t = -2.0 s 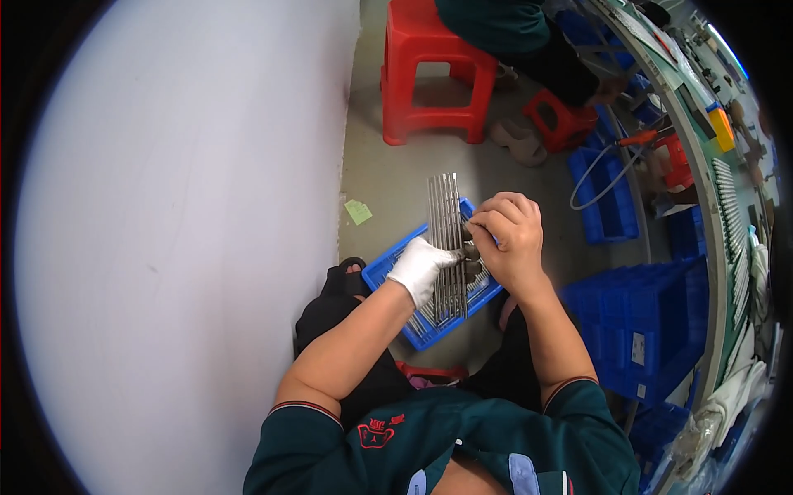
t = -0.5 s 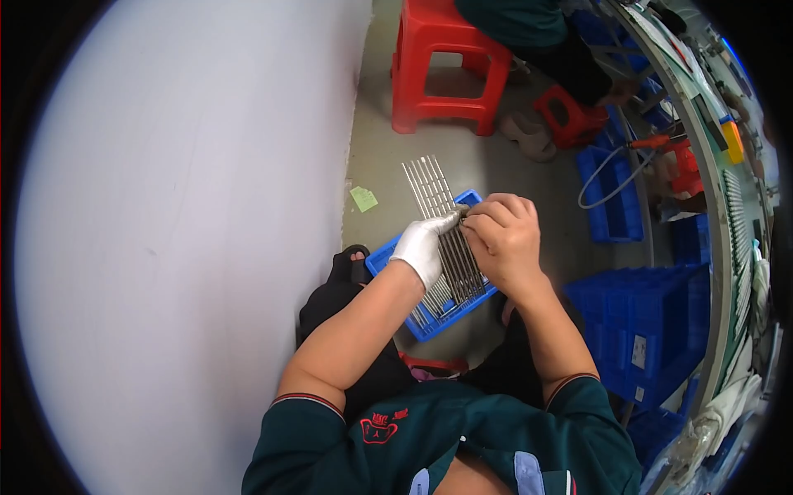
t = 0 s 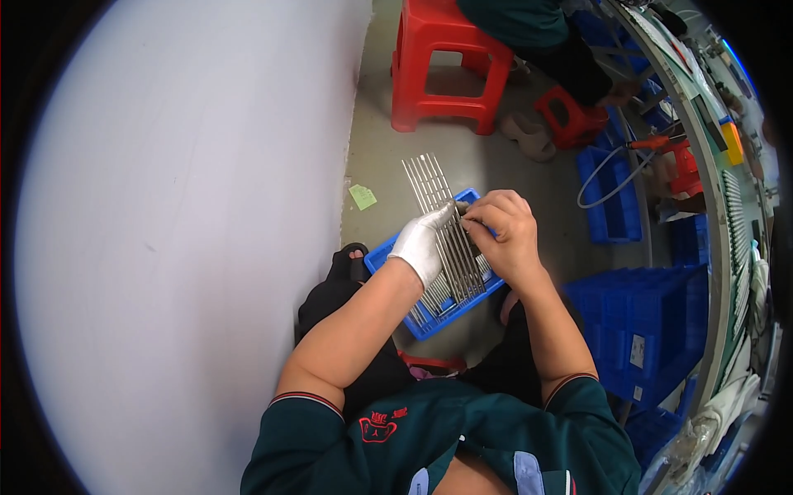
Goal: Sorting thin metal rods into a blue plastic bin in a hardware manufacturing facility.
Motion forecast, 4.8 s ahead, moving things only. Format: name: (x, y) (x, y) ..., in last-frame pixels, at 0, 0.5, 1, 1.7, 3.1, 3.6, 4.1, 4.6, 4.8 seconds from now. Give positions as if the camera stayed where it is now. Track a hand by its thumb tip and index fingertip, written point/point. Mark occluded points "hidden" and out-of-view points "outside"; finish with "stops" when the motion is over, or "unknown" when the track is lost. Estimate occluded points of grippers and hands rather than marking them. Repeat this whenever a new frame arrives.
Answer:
right hand: (472, 223)/(475, 218) (467, 224)/(468, 220) (468, 220)/(471, 214) (461, 227)/(461, 222) (460, 231)/(462, 227) (463, 228)/(466, 223) (456, 229)/(459, 226) (458, 233)/(458, 226) (451, 235)/(452, 229)

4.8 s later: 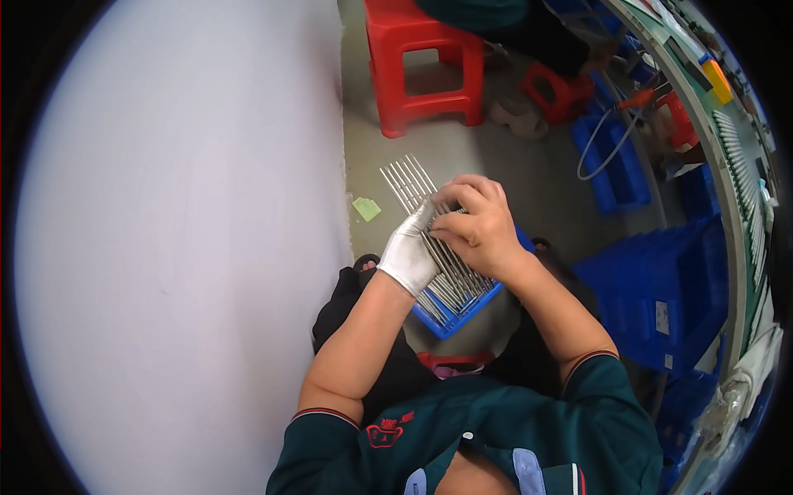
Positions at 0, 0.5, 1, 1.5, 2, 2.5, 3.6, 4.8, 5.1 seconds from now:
bunch of thin metal rods: (437, 225) (436, 225) (432, 224) (420, 214) stops
left hand: (423, 199)/(447, 194) (424, 199)/(452, 199) (418, 201)/(449, 196) (417, 195)/(429, 189) (421, 196)/(431, 190) (424, 201)/(432, 194) (424, 200)/(431, 193) stops
right hand: (443, 234)/(442, 228) (446, 230)/(446, 225) (433, 237)/(434, 231) (473, 213)/(473, 209) (464, 221)/(468, 218) (461, 232)/(459, 229) (459, 223)/(461, 218) (455, 230)/(455, 224) (455, 227)/(455, 222)

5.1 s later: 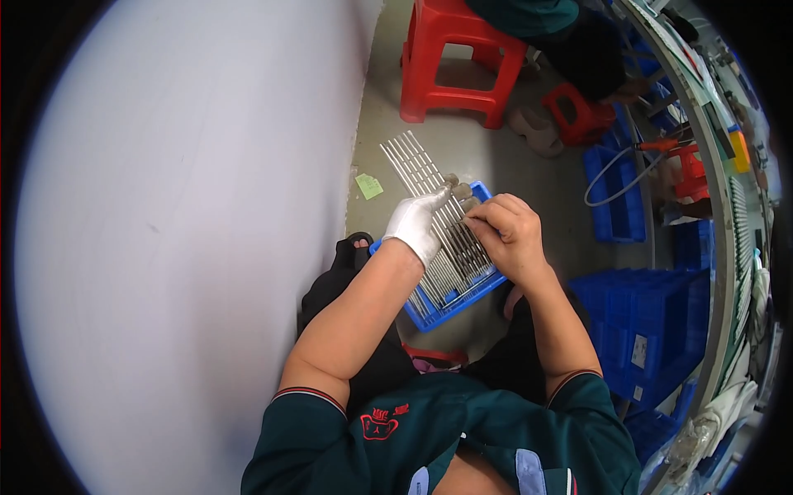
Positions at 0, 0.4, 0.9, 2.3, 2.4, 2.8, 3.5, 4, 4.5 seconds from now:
right hand: (475, 222)/(476, 216) (469, 225)/(471, 221) (467, 227)/(468, 223) (468, 227)/(470, 223) (468, 228)/(470, 223) (469, 225)/(472, 219) (466, 228)/(470, 224) (458, 236)/(461, 232) (471, 234)/(474, 230)

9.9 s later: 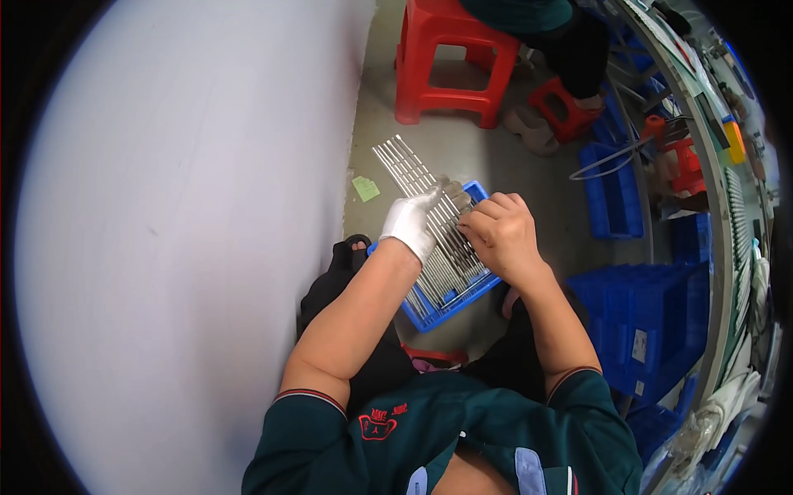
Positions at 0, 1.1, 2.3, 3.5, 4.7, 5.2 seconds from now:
right hand: (468, 227)/(471, 224) (479, 220)/(481, 217) (491, 221)/(494, 220) (479, 230)/(481, 226) (475, 231)/(479, 227) (473, 238)/(473, 234)

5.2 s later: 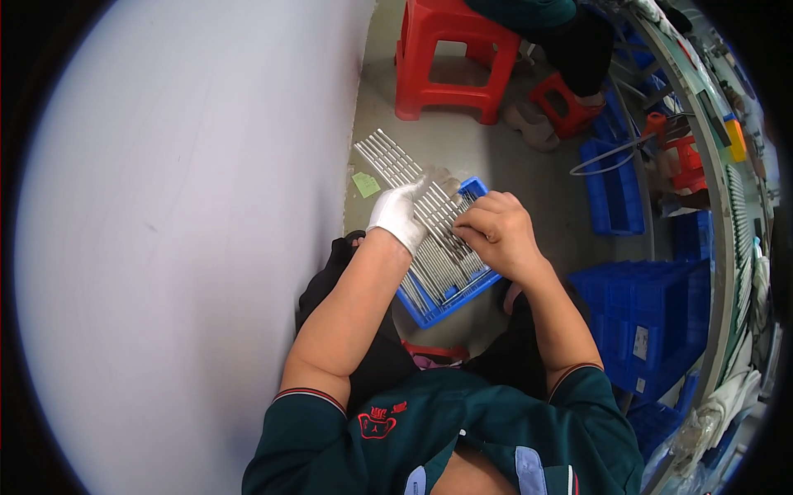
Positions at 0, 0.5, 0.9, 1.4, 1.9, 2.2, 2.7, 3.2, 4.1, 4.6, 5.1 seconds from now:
bunch of thin metal rods: (418, 193) (415, 193) (415, 190) (415, 194) (418, 193) (414, 193) (424, 183) (424, 210) (730, 188) (733, 176) (734, 173)
left hand: (423, 172)/(427, 169) (420, 173)/(427, 169) (421, 171)/(426, 167) (418, 172)/(426, 168) (420, 171)/(429, 169) (418, 173)/(426, 169) (421, 170)/(430, 167) (448, 193)/(438, 202) (728, 206)/(723, 177) (740, 216)/(732, 187) (742, 205)/(735, 187)
right hand: (465, 229)/(465, 225) (465, 228)/(467, 223) (468, 222)/(470, 217) (460, 231)/(463, 225) (456, 236)/(458, 232) (462, 232)/(465, 225) (471, 213)/(474, 205) (525, 237)/(522, 233) (557, 244)/(554, 237) (561, 250)/(556, 244) (559, 244)/(555, 235)

